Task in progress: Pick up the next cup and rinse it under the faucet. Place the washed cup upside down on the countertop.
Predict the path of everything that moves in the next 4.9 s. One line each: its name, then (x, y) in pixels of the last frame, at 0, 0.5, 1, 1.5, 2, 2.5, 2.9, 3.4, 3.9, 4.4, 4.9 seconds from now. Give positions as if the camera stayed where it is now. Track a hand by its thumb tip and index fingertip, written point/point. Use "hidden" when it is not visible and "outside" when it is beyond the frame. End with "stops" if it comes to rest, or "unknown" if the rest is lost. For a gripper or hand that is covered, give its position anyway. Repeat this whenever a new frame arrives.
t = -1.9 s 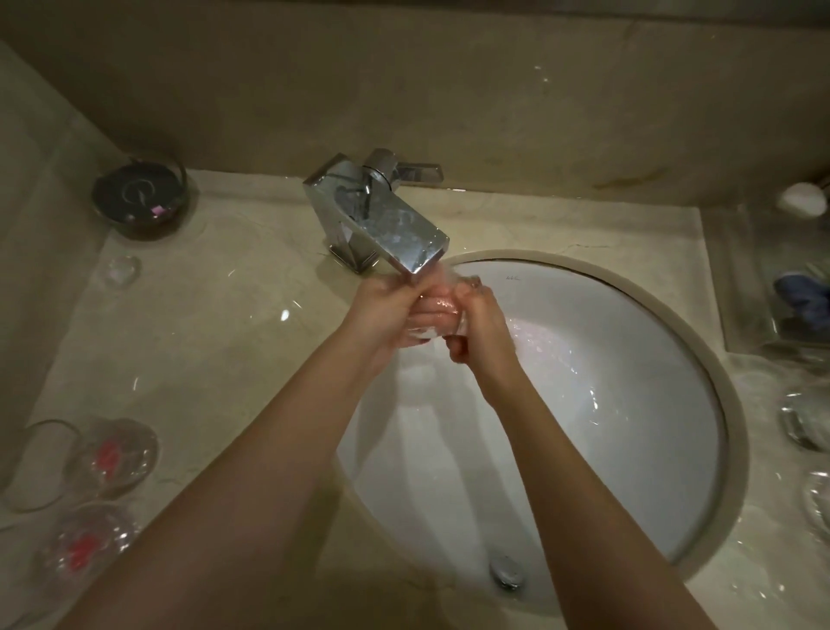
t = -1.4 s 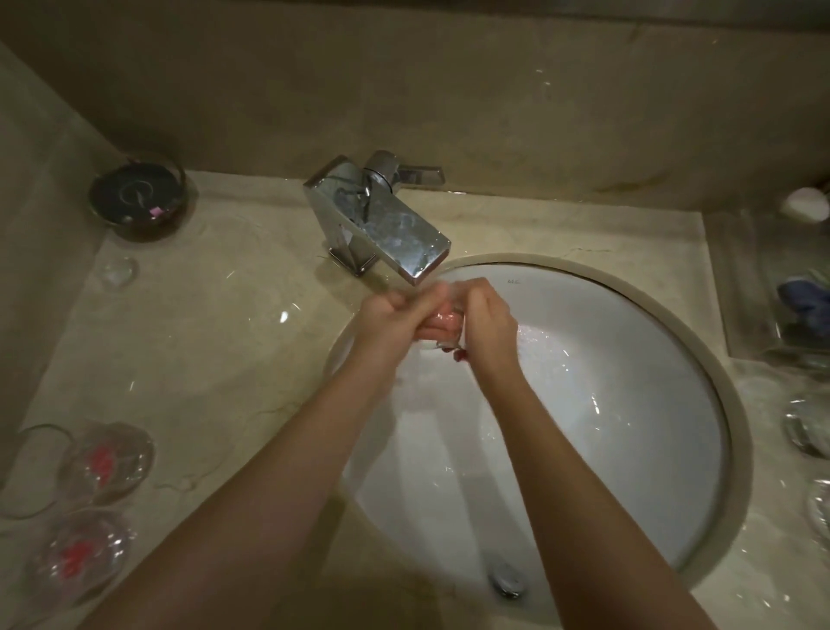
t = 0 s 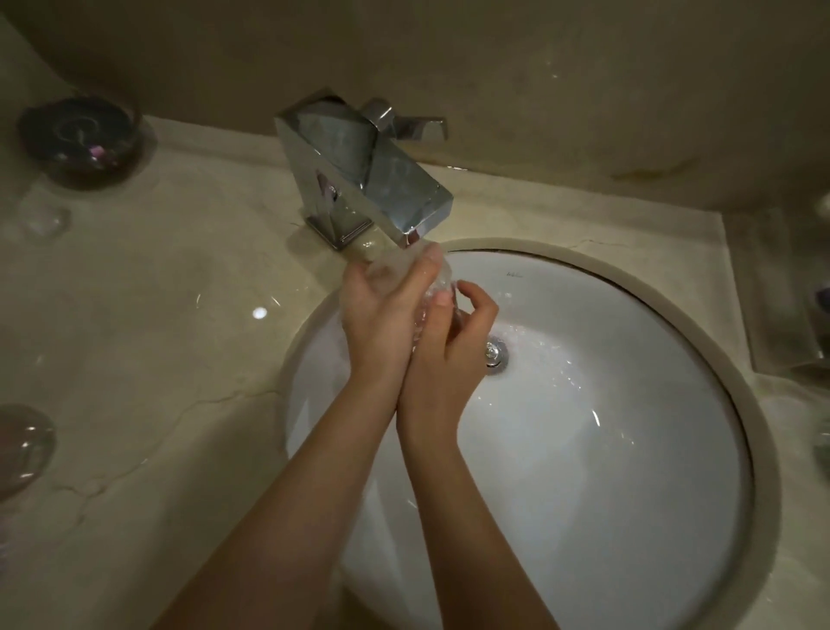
clear drinking glass: (415, 288) (405, 303) (407, 321) (411, 316) (409, 332) (427, 343) (444, 455) outside hidden outside outside
left hand: (438, 249)/(408, 251) (417, 239)/(416, 251) (385, 275)/(419, 291) (414, 277)/(417, 290) (422, 306)/(410, 302) (450, 309)/(428, 313) (458, 372)/(459, 422) outside/(587, 497) outside outside outside
right hand: (441, 285)/(440, 281) (433, 261)/(438, 265) (407, 269)/(427, 292) (430, 266)/(409, 298) (445, 86)/(447, 101) (451, 238)/(453, 224) (454, 370)/(441, 408) (647, 558)/(606, 505) outside outside outside

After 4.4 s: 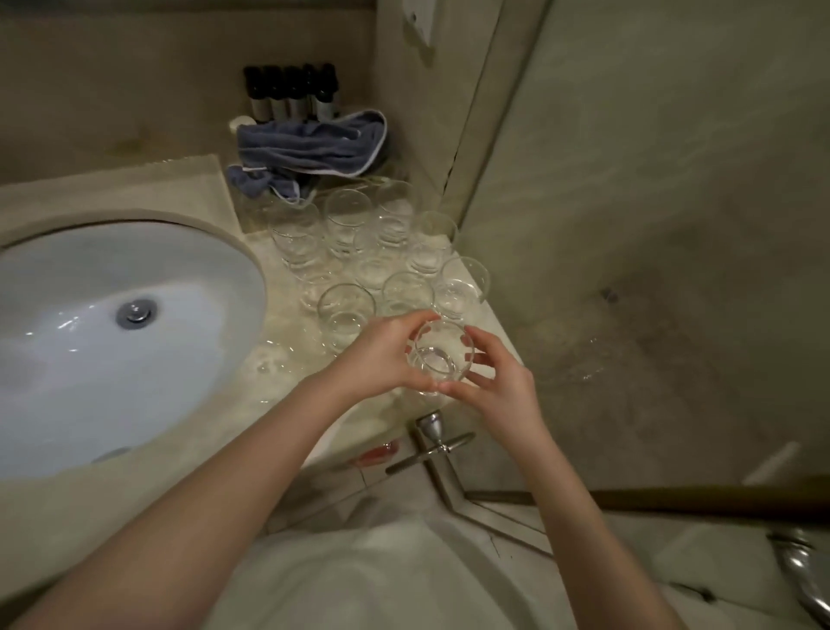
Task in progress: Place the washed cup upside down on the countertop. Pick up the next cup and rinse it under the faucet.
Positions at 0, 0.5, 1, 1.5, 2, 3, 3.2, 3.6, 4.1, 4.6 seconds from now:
clear drinking glass: (440, 352) (470, 340) (466, 343) (434, 305) hidden hidden hidden hidden hidden hidden
left hand: (440, 389)/(440, 316) (462, 377)/(453, 306) (458, 376)/(441, 314) (171, 370)/(176, 309) outside outside outside outside outside outside
right hand: (433, 385)/(458, 326) (456, 374)/(476, 319) (465, 374)/(473, 312) (265, 336)/(227, 280) outside outside outside outside outside outside

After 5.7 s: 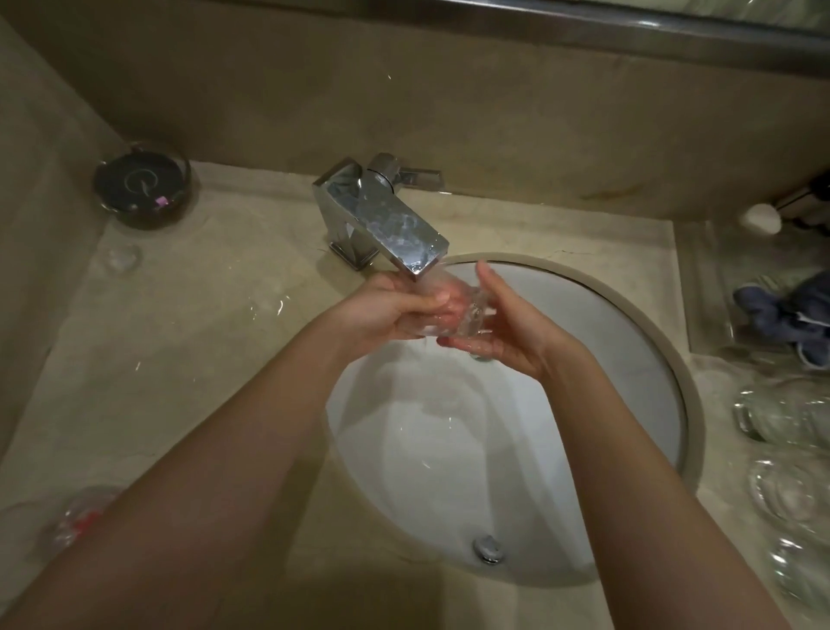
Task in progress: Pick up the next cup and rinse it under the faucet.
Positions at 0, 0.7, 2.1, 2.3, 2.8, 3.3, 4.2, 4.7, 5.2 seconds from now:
clear drinking glass: (447, 305) (452, 314) (453, 317) (453, 314) (436, 305) (449, 303) (422, 318) (429, 314) (432, 305)
left hand: (450, 301)/(453, 300) (455, 317)/(463, 303) (476, 340)/(476, 318) (468, 311)/(474, 301) (459, 305)/(460, 299) (481, 292)/(455, 289) (412, 273)/(421, 299) (405, 285)/(432, 291) (407, 286)/(433, 289)
right hand: (464, 275)/(443, 295) (476, 273)/(442, 300) (469, 280)/(456, 312) (466, 287)/(447, 296) (458, 279)/(437, 290) (467, 292)/(444, 301) (440, 278)/(427, 299) unknown

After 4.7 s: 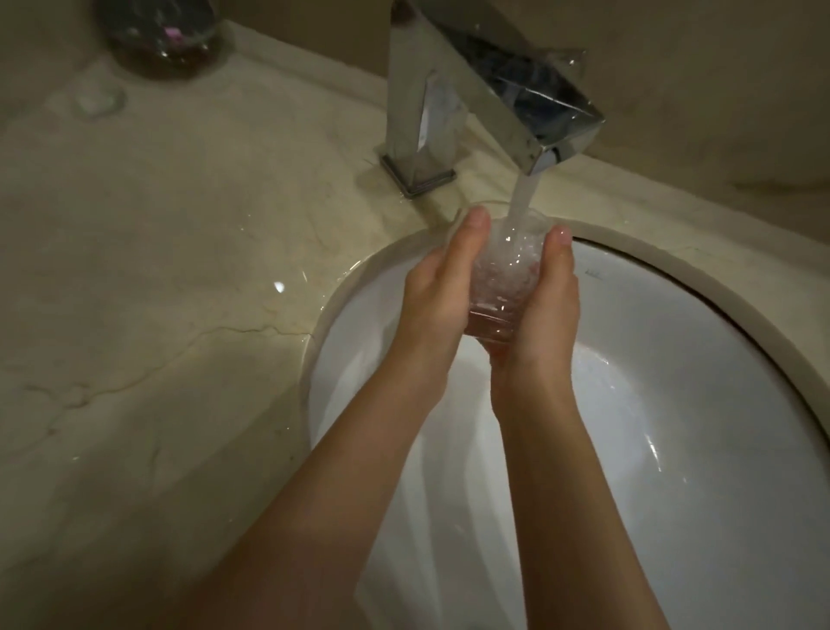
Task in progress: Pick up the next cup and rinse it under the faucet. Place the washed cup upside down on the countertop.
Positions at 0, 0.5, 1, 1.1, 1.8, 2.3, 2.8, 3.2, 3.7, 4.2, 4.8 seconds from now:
clear drinking glass: (503, 273) (502, 270) (486, 279) (480, 284) (480, 315) (484, 322) (479, 372) (573, 482) outside hidden hidden
chrome faucet lever: (560, 61) (560, 61) (560, 61) (560, 61) (555, 66) (547, 72) (542, 66) stops
left hand: (483, 215)/(516, 240) (484, 219)/(514, 243) (516, 235)/(503, 251) (513, 253)/(500, 255) (510, 282)/(485, 288) (516, 290)/(489, 289) (502, 295)/(487, 355) (645, 401)/(582, 463) unknown

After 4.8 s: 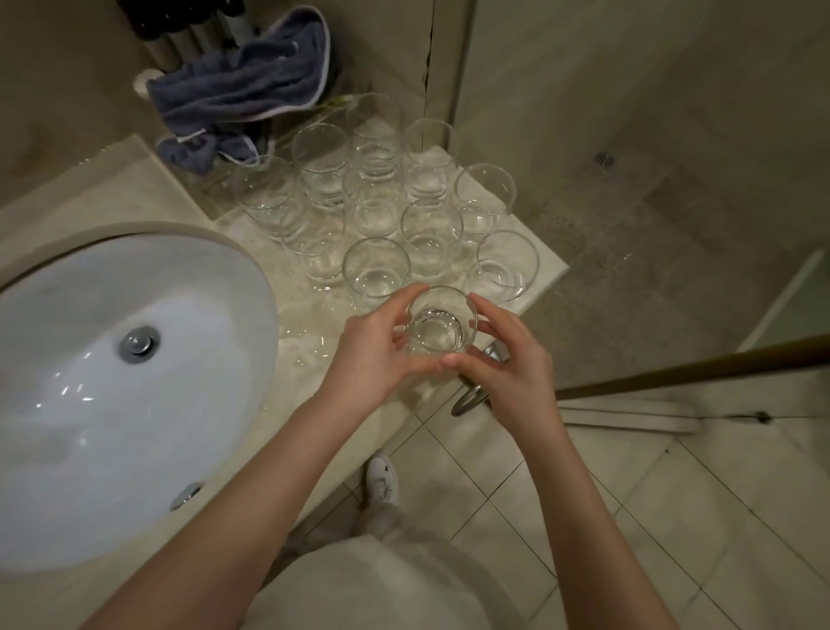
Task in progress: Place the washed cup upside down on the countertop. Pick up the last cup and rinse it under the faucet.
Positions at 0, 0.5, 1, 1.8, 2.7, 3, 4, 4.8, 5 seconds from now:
left hand: (453, 362)/(431, 282) (463, 347)/(423, 275) (295, 451)/(288, 402) outside outside outside outside outside outside
right hand: (441, 359)/(470, 293) (447, 346)/(475, 288) (348, 443)/(346, 392) outside outside outside outside outside outside

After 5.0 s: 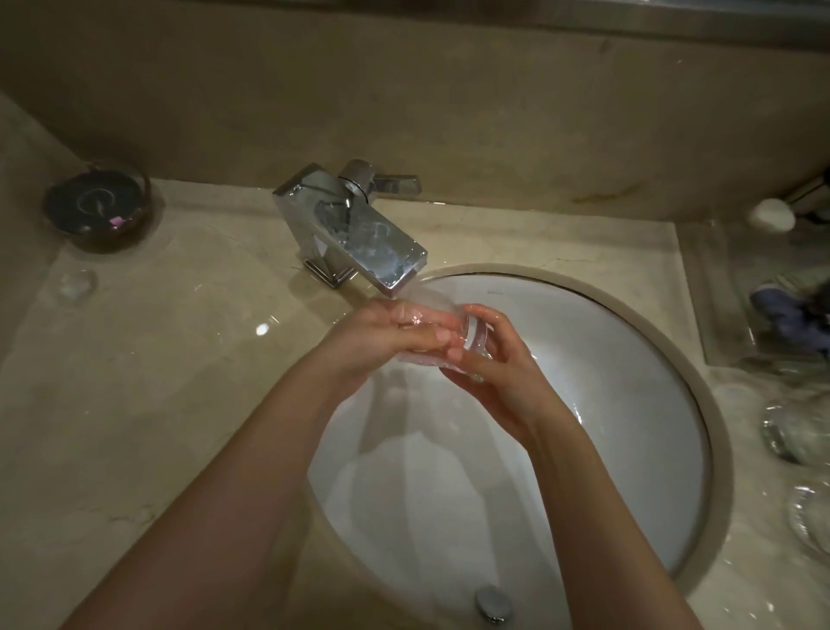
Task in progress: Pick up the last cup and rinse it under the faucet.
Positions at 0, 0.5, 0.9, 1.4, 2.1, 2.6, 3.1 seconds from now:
clear drinking glass: (438, 330) (442, 320) (448, 322) (442, 328) (442, 331) (440, 328) (412, 343)
left hand: (446, 336)/(457, 324) (443, 345)/(459, 314) (458, 349)/(472, 313) (449, 355)/(461, 316) (457, 340)/(463, 323) (467, 323)/(431, 290) (430, 312)/(404, 294)
right hand: (444, 344)/(452, 313) (470, 295)/(433, 318) (473, 292)/(435, 313) (450, 337)/(452, 308) (470, 306)/(447, 312) (472, 325)/(434, 335) (437, 298)/(423, 312)

